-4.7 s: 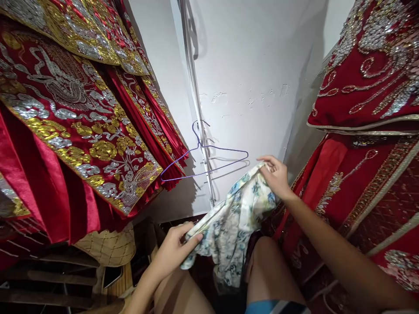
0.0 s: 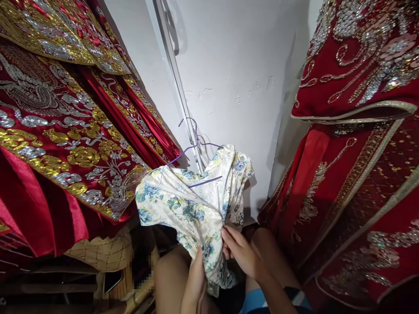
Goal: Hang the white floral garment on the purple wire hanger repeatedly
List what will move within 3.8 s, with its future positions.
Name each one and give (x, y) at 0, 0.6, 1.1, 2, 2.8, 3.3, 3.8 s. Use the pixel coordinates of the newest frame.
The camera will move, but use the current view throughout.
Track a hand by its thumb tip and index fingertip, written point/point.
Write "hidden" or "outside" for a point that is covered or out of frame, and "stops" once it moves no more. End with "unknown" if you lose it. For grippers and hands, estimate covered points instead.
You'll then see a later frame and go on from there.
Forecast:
white floral garment: (203, 211) (205, 211) (203, 206) (206, 209) (207, 206) (206, 206) (212, 195)
left hand: (204, 240)/(210, 234) (201, 241)/(207, 234) (209, 242)/(198, 232) (210, 241)/(213, 240) (213, 223)/(217, 223) (190, 162)/(192, 166) unknown
right hand: (221, 230)/(223, 245) (224, 224)/(229, 242) (217, 235)/(223, 255) (214, 153)/(215, 160) (209, 173)/(211, 181) (208, 183)/(214, 191) (217, 210)/(221, 221)

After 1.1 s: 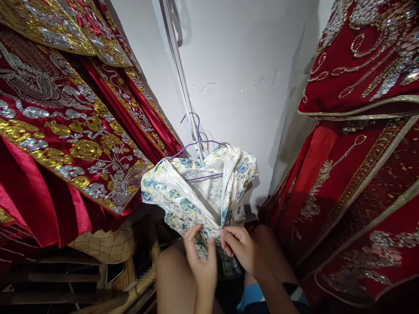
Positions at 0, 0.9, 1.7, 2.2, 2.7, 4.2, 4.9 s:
white floral garment: (204, 202) (207, 205) (208, 203) (208, 202) (213, 191) (213, 226) (204, 217)
left hand: (209, 238)/(198, 228) (210, 236)/(213, 236) (214, 220)/(217, 220) (192, 158)/(194, 162) unknown
right hand: (218, 231)/(223, 250) (217, 149)/(217, 157) (211, 170)/(212, 177) (209, 179)/(215, 188) (218, 207)/(221, 217) (209, 171)/(205, 171) (220, 176)/(223, 179)

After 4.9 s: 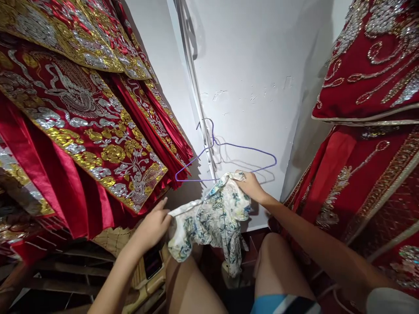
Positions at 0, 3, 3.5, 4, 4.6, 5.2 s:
white floral garment: (216, 220) hidden (205, 217) (207, 210) (212, 209) (219, 205)
purple wire hanger: (221, 159) hidden hidden (210, 157) stops
right hand: (232, 180)/(235, 183) (251, 243)/(233, 207) (243, 219)/(238, 217) (225, 227)/(233, 236) (237, 223)/(241, 240) (225, 233)/(227, 242)

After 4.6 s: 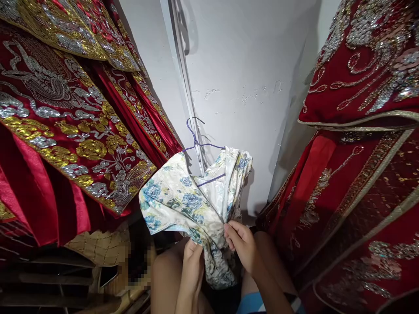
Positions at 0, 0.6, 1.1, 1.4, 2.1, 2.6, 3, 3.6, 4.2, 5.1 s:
white floral garment: (200, 209) (208, 205) (203, 207) (205, 207) (206, 206) (199, 201) (214, 208) (214, 253) (214, 225) (207, 215)
left hand: (201, 236)/(203, 228) (216, 239)/(220, 240) (221, 234)/(224, 239) (219, 231)/(220, 238) (204, 165)/(206, 169) (137, 173)/(139, 174) (179, 207)/(181, 205) (208, 203)/(212, 208) unknown
right hand: (225, 223)/(228, 240) (212, 234)/(214, 243) (210, 180)/(210, 187) (211, 162)/(207, 168) (207, 167)/(206, 174) (212, 199)/(209, 205) (226, 220)/(229, 230) (215, 229)/(211, 232) (206, 165)/(202, 165) (223, 174)/(233, 181)

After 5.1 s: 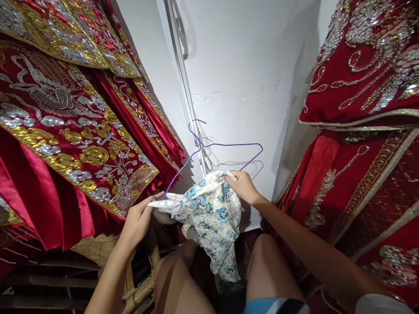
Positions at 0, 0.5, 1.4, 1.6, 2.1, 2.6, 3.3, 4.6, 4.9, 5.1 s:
white floral garment: (209, 218) (206, 229) (208, 224) (210, 218) (214, 204) (210, 207) (208, 194) (181, 254) (211, 210) (201, 203)
purple wire hanger: (209, 160) (209, 160) (204, 162) (202, 160) (192, 152) (192, 152) (193, 138) (182, 200) (221, 145) (192, 140)
left hand: (156, 202)/(159, 207) (160, 188)/(165, 187) (168, 175)/(173, 172) (169, 175)/(173, 173) (162, 169)/(163, 169) (155, 174)/(156, 177) (151, 164)/(151, 162) unknown
right hand: (225, 177)/(236, 183) (212, 186)/(223, 193) (247, 179)/(235, 155) (246, 167)/(235, 149) (234, 163)/(232, 170) unknown

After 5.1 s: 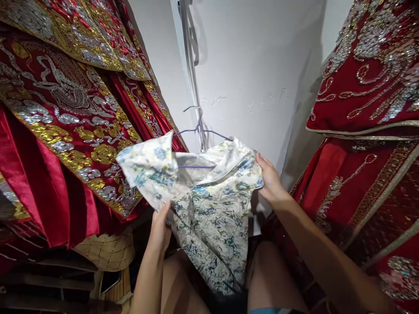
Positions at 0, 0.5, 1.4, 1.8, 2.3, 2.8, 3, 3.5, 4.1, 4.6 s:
white floral garment: (206, 205) (202, 211) (206, 213) (218, 216) (202, 216) (201, 217) (200, 217) (208, 206) (211, 213) (217, 213)
purple wire hanger: (198, 142) (197, 159) (199, 154) (215, 162) stops
left hand: (167, 198)/(168, 194) (173, 209)/(166, 202) (181, 208)/(175, 202) (199, 229)/(194, 219) (207, 245)/(200, 233) unknown
right hand: (256, 153)/(251, 157) (257, 164)/(254, 168) (259, 160)/(257, 164) (272, 190)/(274, 192) (214, 231)/(220, 243) (221, 234)/(229, 257) (223, 237)/(228, 260) (218, 240)/(216, 257) (216, 162)/(213, 168) (211, 172)/(210, 184)

